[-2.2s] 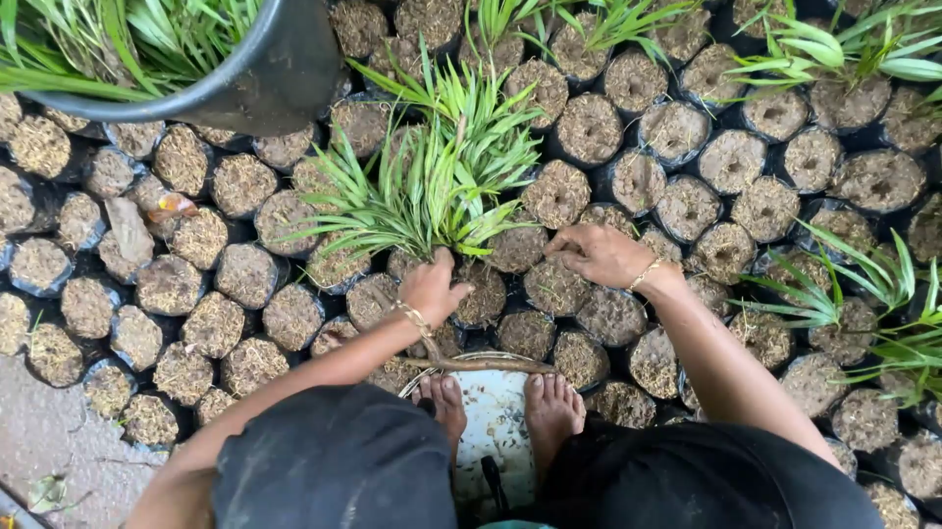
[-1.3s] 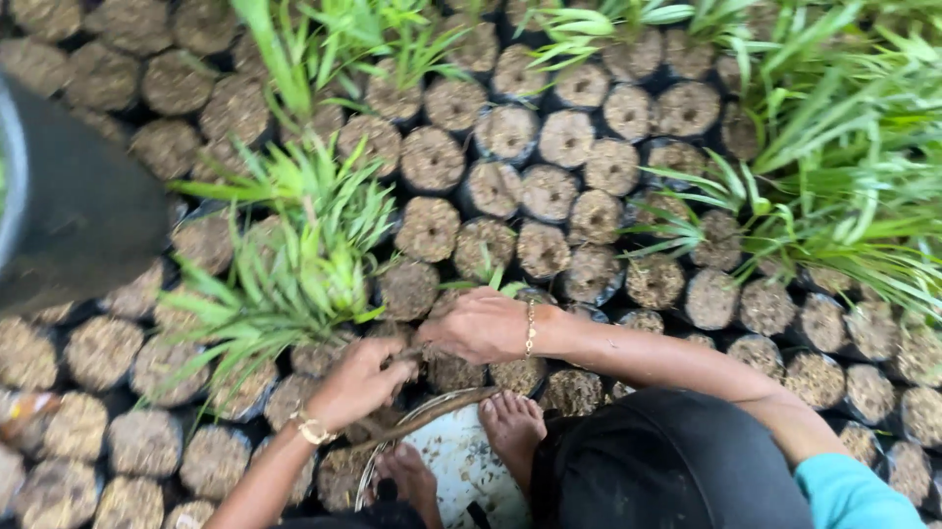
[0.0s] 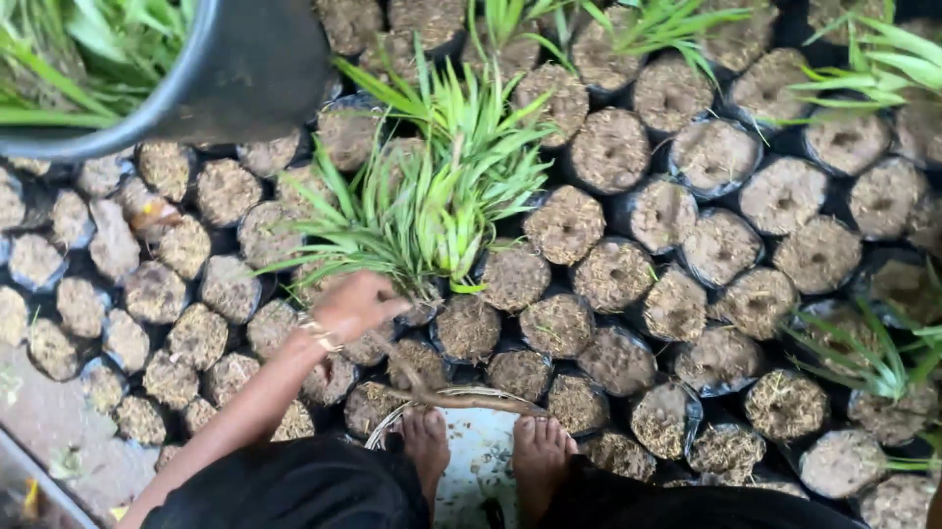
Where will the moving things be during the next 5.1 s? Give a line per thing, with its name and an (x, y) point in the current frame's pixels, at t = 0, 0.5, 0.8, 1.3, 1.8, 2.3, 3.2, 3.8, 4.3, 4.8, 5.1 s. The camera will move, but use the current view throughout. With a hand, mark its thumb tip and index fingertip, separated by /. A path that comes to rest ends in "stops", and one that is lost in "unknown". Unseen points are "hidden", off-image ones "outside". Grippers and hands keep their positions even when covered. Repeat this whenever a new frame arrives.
green palm seedling: hidden hidden (481, 299) (941, 319) outside outside outside hidden hidden hidden hidden
long-leaved palm seedling: hidden hidden hidden hidden hidden hidden (473, 320) outside outside outside outside
left hand: (406, 312)/(394, 316) (405, 272)/(397, 285) (450, 310)/(443, 325) (443, 294)/(433, 285) (419, 271)/(380, 268) (424, 269)/(401, 269) (463, 263)/(466, 251) (423, 281)/(379, 297) unknown
right hand: (529, 430)/(529, 421) (528, 415)/(529, 410) (484, 365)/(490, 311) (837, 206)/(814, 198) (887, 187)/(888, 192) (857, 187)/(903, 181) (560, 247)/(561, 207) (889, 139)/(870, 121) (836, 109)/(836, 111) (837, 108)/(833, 106) (858, 101)/(878, 59)

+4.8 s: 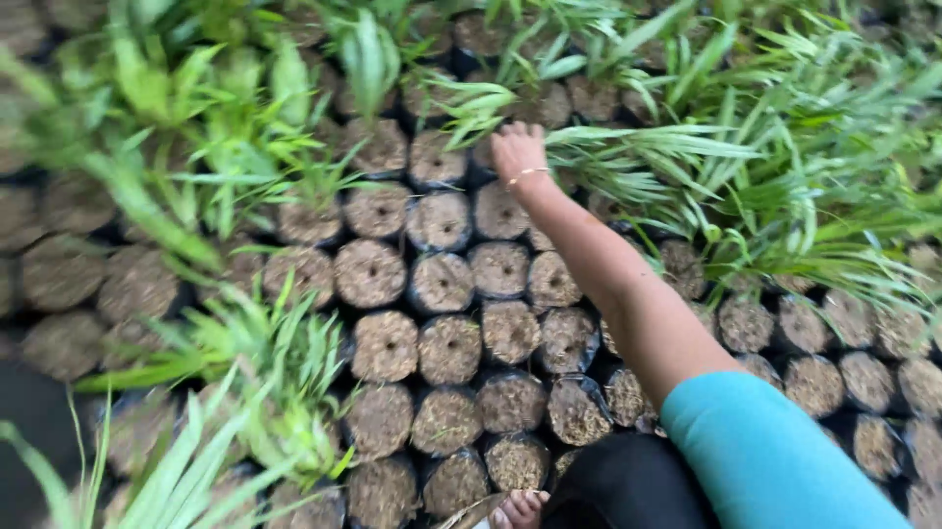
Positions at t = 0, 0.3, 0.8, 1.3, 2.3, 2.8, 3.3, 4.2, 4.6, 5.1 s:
long-leaved palm seedling: (626, 159) (603, 170) stops
leafy palm seedling: hidden (339, 388) (388, 398) (542, 152) (513, 99) (517, 114) (483, 120) stops
yellow-green palm seedling: hidden hidden hidden (287, 455) (287, 455) (287, 455) (271, 512) (455, 196) (461, 240) (421, 257)
dark green palm seedling: hidden hidden hidden hidden hidden hidden hidden hidden (257, 469) (221, 491)
right hand: (500, 145)/(498, 144) (484, 163)/(468, 140) (352, 474)/(359, 468) (446, 171)/(444, 170) (458, 157)/(449, 141) (463, 156)/(468, 159) (334, 395)/(292, 377) (397, 197)/(404, 196) (400, 204)/(406, 198) (311, 411)/(274, 392)

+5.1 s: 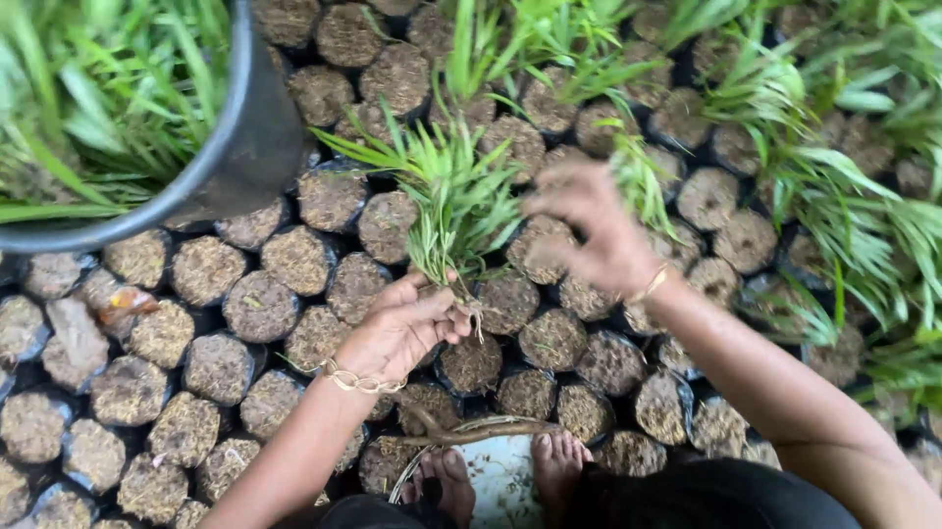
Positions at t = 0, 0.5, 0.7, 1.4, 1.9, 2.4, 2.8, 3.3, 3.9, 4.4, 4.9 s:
dark green palm seedling: (439, 247) (690, 265) (912, 256) (875, 218) (821, 201) (821, 201) (821, 201) (821, 201) (821, 201) hidden hidden
slender palm seedling: hidden hidden hidden hidden hidden (447, 261) (554, 298) (590, 361) (819, 288) (817, 225) (805, 218)
left hand: (451, 295)/(458, 278) (467, 321)/(488, 311) (450, 320)/(470, 306) (424, 316)/(442, 301) (430, 298)/(419, 296) (433, 302)/(435, 305) (506, 388)/(505, 379) (517, 403)/(510, 401) (488, 391)/(486, 390) (467, 334)/(461, 337) (427, 255)/(414, 238)
right hand: (531, 233)/(520, 199) (764, 162)/(747, 167) (933, 187)/(941, 154) (835, 265)/(829, 270) (818, 270)/(826, 268) (801, 295)/(807, 284) (522, 376)/(505, 352) (562, 384)/(558, 386) (759, 257)/(752, 256) (749, 257)/(768, 219) (753, 252)/(751, 243)

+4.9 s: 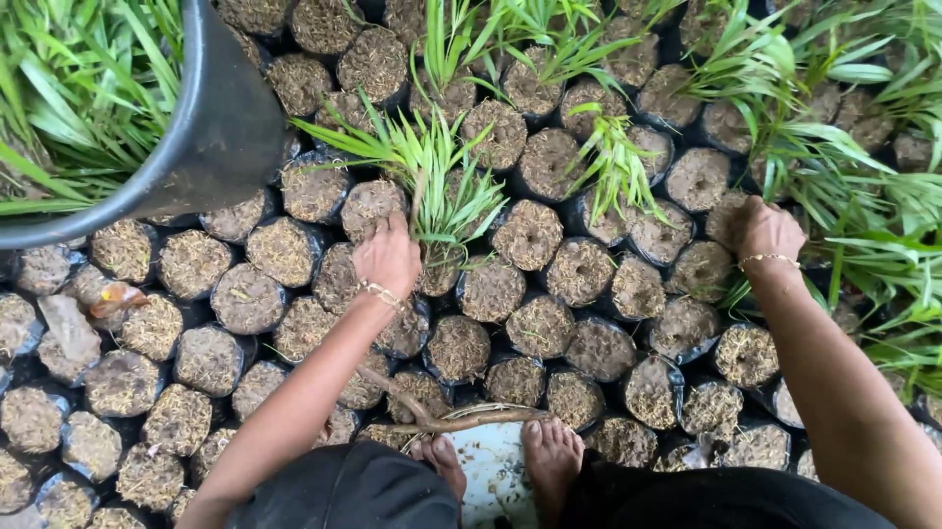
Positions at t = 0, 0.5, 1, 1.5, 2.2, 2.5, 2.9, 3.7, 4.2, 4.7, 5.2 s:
thick-stemmed palm seedling: (383, 151) (383, 151) (507, 195) (546, 168) (724, 59) (753, 78) (768, 101) (772, 108) stops
light green palm seedling: hidden hidden (418, 163) (418, 163) (418, 163) (418, 163) (418, 163) (419, 177) (576, 194) (759, 237) (741, 214)
left hand: (415, 238)/(403, 222) (430, 233)/(412, 218) (488, 289)/(486, 287) (524, 263)/(528, 243) (701, 163)/(703, 152) (703, 171)/(705, 162) (694, 185)/(715, 146) (432, 243)/(418, 249) (532, 275)/(529, 274) (535, 268)/(527, 262) (537, 260)/(535, 255)
right hand: (750, 228)/(747, 219) (651, 194)/(657, 174) (580, 239)/(571, 221) (733, 226)/(700, 192) (703, 197)/(691, 196) (720, 206)/(724, 188) (693, 193)/(699, 188) (700, 228)/(725, 177) (570, 300)/(575, 264) (664, 206)/(664, 198) (655, 190)/(659, 195)

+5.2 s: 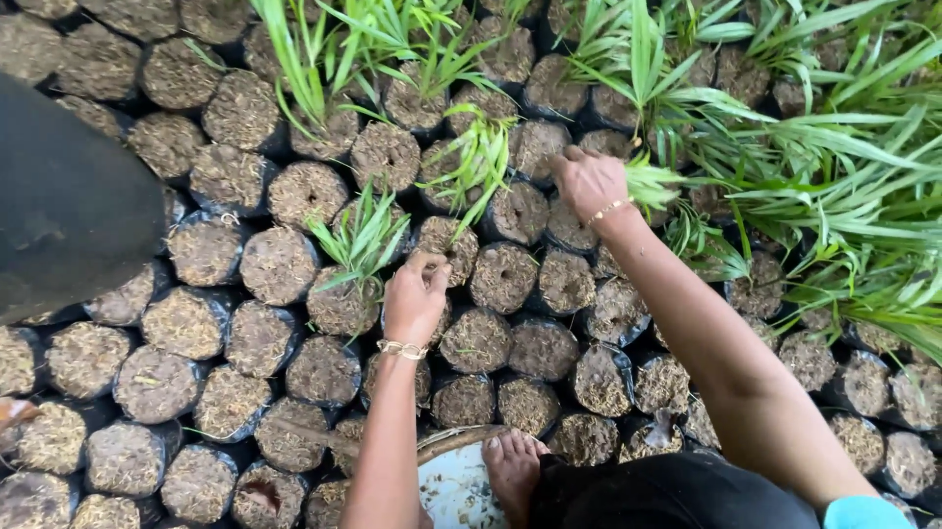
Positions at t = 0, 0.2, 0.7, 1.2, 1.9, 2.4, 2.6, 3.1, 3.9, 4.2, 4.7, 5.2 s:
light green palm seedling: (642, 179) (636, 162) (700, 218) (490, 115) (462, 123) (436, 101) stops
tiny drooping palm seedling: hidden hidden hidden hidden hidden (404, 262) (574, 251) (581, 175) (564, 178) (556, 179) stops
small spiky palm seedling: (361, 247) (361, 247) (361, 247) (361, 247) (361, 247) (439, 253) (475, 256) (458, 260) (473, 262) (515, 316) (704, 255) (685, 259)
left hand: (447, 269)/(446, 264) (447, 266)/(448, 261) (469, 198)/(466, 175) (318, 254)/(298, 237) (346, 306)/(329, 288) (394, 287)/(394, 280) (480, 276)/(469, 244) (506, 293)/(518, 241) (467, 220)/(472, 227) (514, 265)/(513, 257) (535, 291)/(530, 279) (535, 273)/(529, 261)
right hand: (556, 173)/(562, 177) (557, 168)/(556, 171) (679, 143)/(659, 124) (415, 144)/(411, 139) (408, 150)/(383, 144) (425, 293)/(399, 266) (527, 226)/(513, 220) (548, 159)/(549, 149) (540, 160)/(535, 152) (519, 243)/(510, 235) (644, 253)/(643, 248) (624, 259)/(619, 247)

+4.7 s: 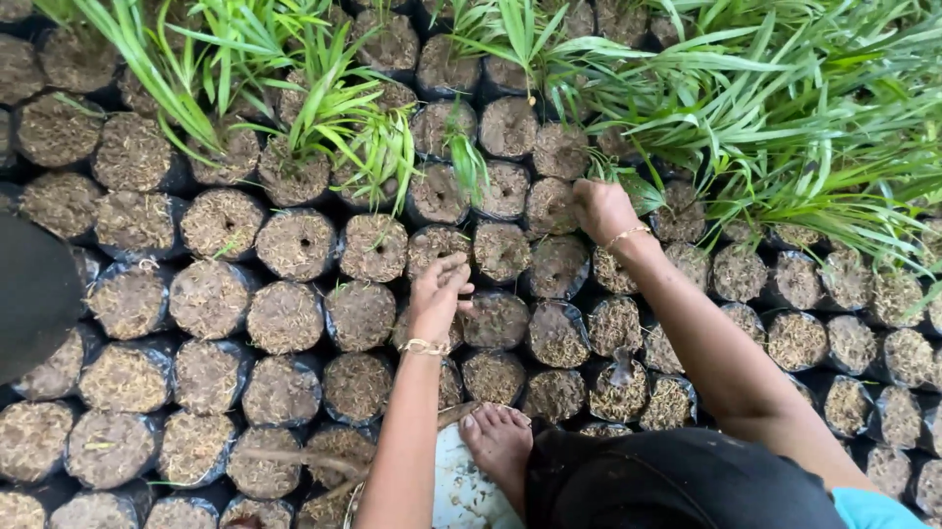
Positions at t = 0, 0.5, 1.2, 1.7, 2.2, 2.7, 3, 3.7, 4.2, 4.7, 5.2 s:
small spiky palm seedling: (626, 198) (607, 206) (576, 218) stops
bunch of palm seedlings: hidden hidden hidden hidden hidden hidden outside outside (256, 259) stops
left hand: (467, 267)/(462, 257) (462, 249)/(456, 240) (486, 244)/(484, 235) (492, 240)/(491, 227) (473, 217)/(474, 201) outside outside (356, 475)/(347, 475) (214, 330)/(194, 337) (362, 343)/(345, 366) (443, 393)/(445, 407)
right hand: (571, 209)/(569, 204) (555, 219)/(548, 209) (676, 189)/(674, 175) (675, 173)/(674, 161) (587, 156)/(595, 148) (599, 155)/(585, 146) (574, 173)/(576, 132) (603, 186)/(599, 130) (590, 215)/(580, 163) (598, 209)/(591, 186) (486, 395)/(469, 353)

